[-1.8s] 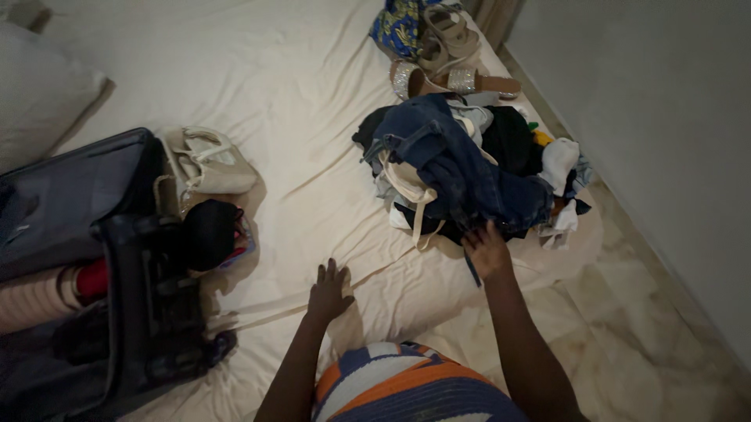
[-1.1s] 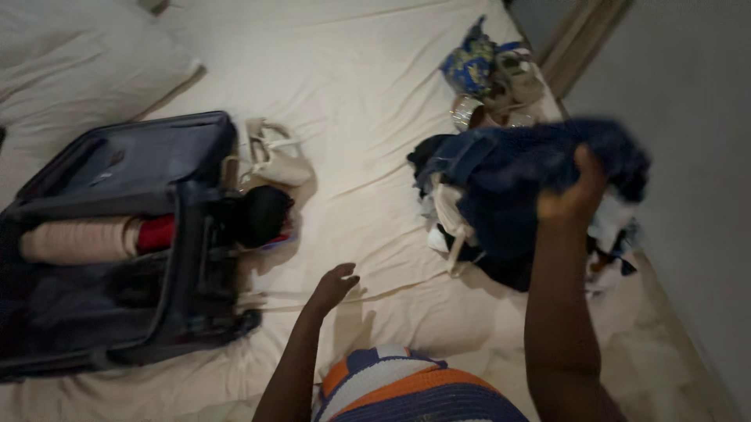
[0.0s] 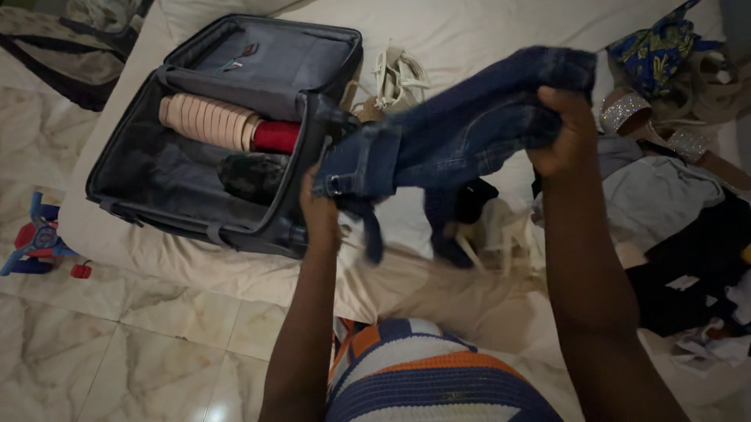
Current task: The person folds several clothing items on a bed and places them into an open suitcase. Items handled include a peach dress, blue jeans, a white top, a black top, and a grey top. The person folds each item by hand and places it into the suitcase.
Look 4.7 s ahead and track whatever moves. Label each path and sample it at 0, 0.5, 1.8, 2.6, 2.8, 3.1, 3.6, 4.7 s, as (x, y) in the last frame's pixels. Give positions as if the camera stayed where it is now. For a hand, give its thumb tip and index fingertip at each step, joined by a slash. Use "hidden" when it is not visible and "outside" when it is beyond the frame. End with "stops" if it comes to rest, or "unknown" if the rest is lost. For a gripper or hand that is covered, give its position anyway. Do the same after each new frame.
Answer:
blue denim jeans: (452, 135) (485, 230) (522, 160) (522, 101) (515, 82) (486, 85) (443, 114) (304, 116)
left hand: (325, 176)/(327, 162) (370, 246)/(380, 227) (527, 40)/(507, 23) outside outside outside (447, 8)/outside (152, 80)/outside
right hand: (548, 89)/(540, 65) (593, 254)/(596, 246) (674, 94)/(672, 40) outside outside (579, 59)/(528, 95) (457, 137)/(419, 153) (534, 176)/(501, 164)

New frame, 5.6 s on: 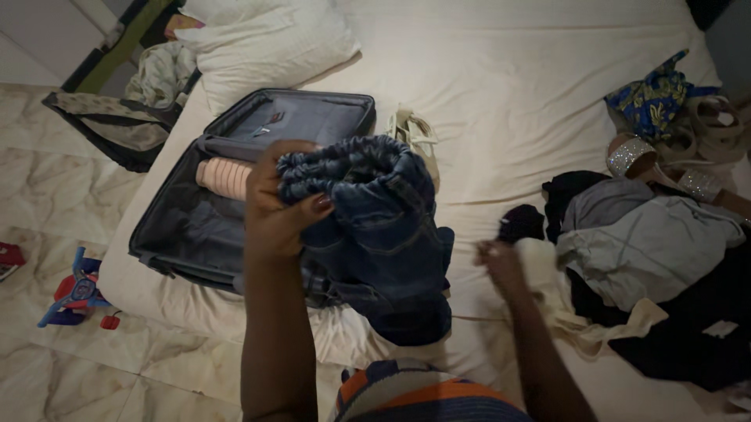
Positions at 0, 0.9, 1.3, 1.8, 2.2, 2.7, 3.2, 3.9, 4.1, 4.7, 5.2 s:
blue denim jeans: (378, 240) (432, 181) (469, 177) (482, 245) (481, 243) (471, 257) (464, 258) (467, 270) (462, 269) (452, 273) (446, 264)
left hand: (325, 198)/(312, 149) (371, 95)/(359, 56) (373, 238)/(377, 222) (401, 334)/(414, 329) (402, 337)/(414, 326) (393, 349)/(397, 339) (487, 328)/(476, 313) (474, 336)/(475, 321) (469, 352)/(475, 337) (354, 349)/(367, 341) (366, 347)/(387, 335)
right hand: (476, 247)/(469, 246) (531, 165)/(520, 171) (541, 185)/(537, 202) (500, 285)/(516, 279) (448, 343)/(434, 320) (418, 373)/(420, 342) (519, 236)/(527, 234) (537, 236)/(544, 219) (527, 235)/(539, 216) (388, 408)/(386, 375) (404, 342)/(425, 333)

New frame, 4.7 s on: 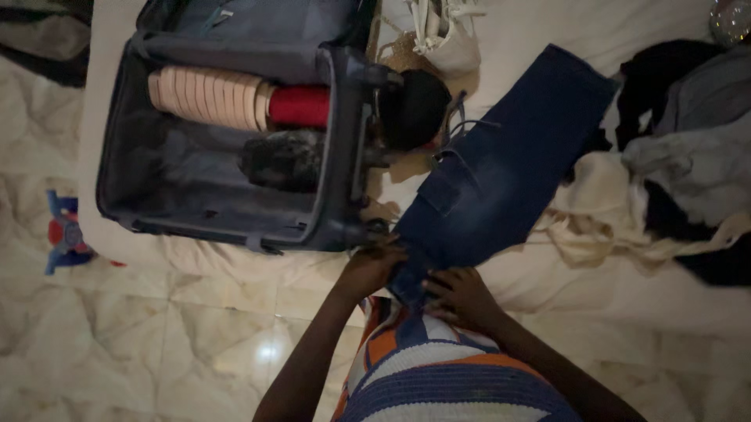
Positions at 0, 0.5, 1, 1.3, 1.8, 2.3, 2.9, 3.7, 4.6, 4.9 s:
blue denim jeans: (499, 170) (489, 161) (493, 165) (495, 173) (507, 170) (500, 184) (503, 193) (484, 209) (162, 134) (219, 113)
left hand: (389, 265)/(403, 256) (401, 260)/(426, 247) (424, 257)/(439, 238) (437, 244)/(458, 224) (463, 246)/(469, 228) (481, 232)/(493, 216) (505, 214)/(494, 189) (476, 209)/(475, 196) (144, 137)/(161, 124) (208, 119)/(207, 114)
right hand: (432, 315)/(426, 285) (440, 248)/(460, 236) (440, 279)/(454, 248) (460, 251)/(472, 247) (490, 246)/(505, 229) (490, 226)/(488, 221) (538, 237)/(523, 237) (504, 207)/(509, 188) (277, 181)/(286, 163) (308, 112)/(315, 99)

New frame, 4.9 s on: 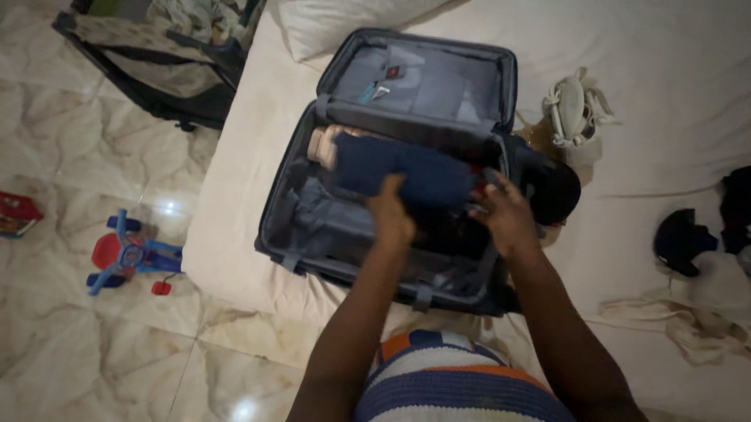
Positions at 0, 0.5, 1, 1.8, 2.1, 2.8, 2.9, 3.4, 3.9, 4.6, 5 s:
blue denim jeans: (401, 172) (454, 156) (449, 159) (428, 164) (464, 162) stops
cream bra: (710, 314) (710, 314) (710, 314) (710, 314) (710, 314) (696, 305) (688, 311) (718, 328) (723, 309) (683, 293) (713, 308)
left hand: (399, 177)/(387, 169) (454, 173)/(454, 182) (446, 178)/(437, 137) (428, 197)/(425, 174) (540, 236)/(549, 223) (657, 321)/(659, 293) (665, 324)/(660, 278) (747, 368)/outside outside (681, 268)/(681, 250) (667, 302)/(664, 260)
right hand: (491, 190)/(488, 177) (462, 207)/(478, 173) (453, 194)/(459, 170) (430, 210)/(441, 189) (610, 258)/(619, 250) (647, 327)/(663, 305) (657, 346)/(671, 309) (713, 319)/(699, 313) (723, 317)/(709, 294) (735, 299)/outside outside/(726, 283)

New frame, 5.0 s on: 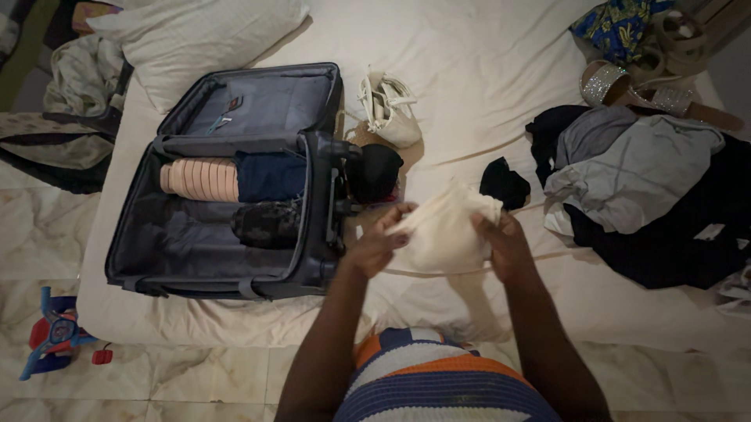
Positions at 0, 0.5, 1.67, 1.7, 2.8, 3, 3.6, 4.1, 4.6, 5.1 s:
cream bra: (446, 231) (443, 233) (446, 256) (442, 248) (430, 173) stops
black underwear: (503, 184) (503, 184) (503, 184) (503, 184) (503, 184) (503, 184) (503, 184) (496, 205) (469, 239) (442, 276)
left hand: (412, 237)/(417, 206) (439, 247)/(423, 219) (424, 230)/(422, 222) (417, 226)/(416, 219) (416, 203)/(409, 187) (421, 212)/(416, 198) (422, 215)/(418, 203) (461, 238)/(459, 223) (437, 229)/(434, 224) (468, 246)/(470, 251)
right hand: (478, 217)/(468, 210) (469, 252)/(478, 245) (473, 229)/(457, 221) (475, 228)/(459, 220) (446, 170)/(442, 169) (430, 168)/(427, 165) (517, 192)/(537, 177) (517, 205)/(512, 205) (505, 220)/(484, 223) (475, 255)/(464, 224)

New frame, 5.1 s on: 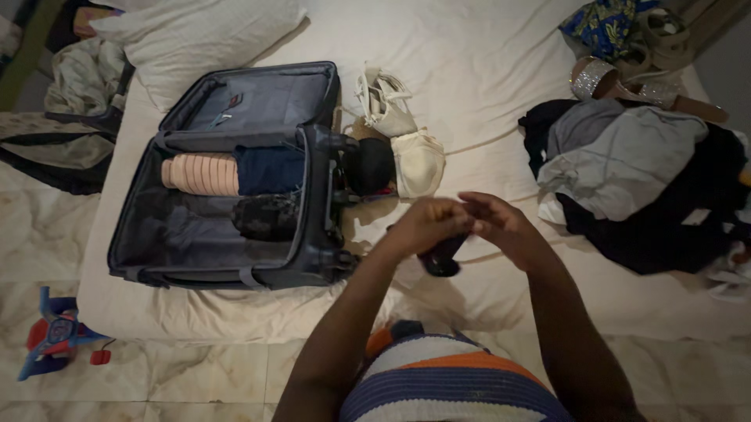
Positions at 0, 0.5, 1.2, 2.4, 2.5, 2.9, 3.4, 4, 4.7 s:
black underwear: (442, 252) (465, 271) (468, 230) (459, 237) (457, 237) (441, 237) (459, 248) (442, 244) (464, 232)
left hand: (468, 221)/(469, 227) (476, 231)/(474, 236) (366, 197)/(355, 199) (397, 276)/(402, 271) (400, 275)/(406, 266) (396, 269)/(395, 251) (401, 262)/(386, 249) (401, 266)/(394, 264) (488, 248)/(486, 237)
right hand: (474, 230)/(464, 202) (493, 236)/(483, 234) (577, 207)/(589, 202) (507, 222)/(517, 223) (476, 206)/(486, 197) (461, 211)/(464, 206) (509, 258)/(529, 255) (450, 243)/(461, 243) (502, 252)/(493, 256)

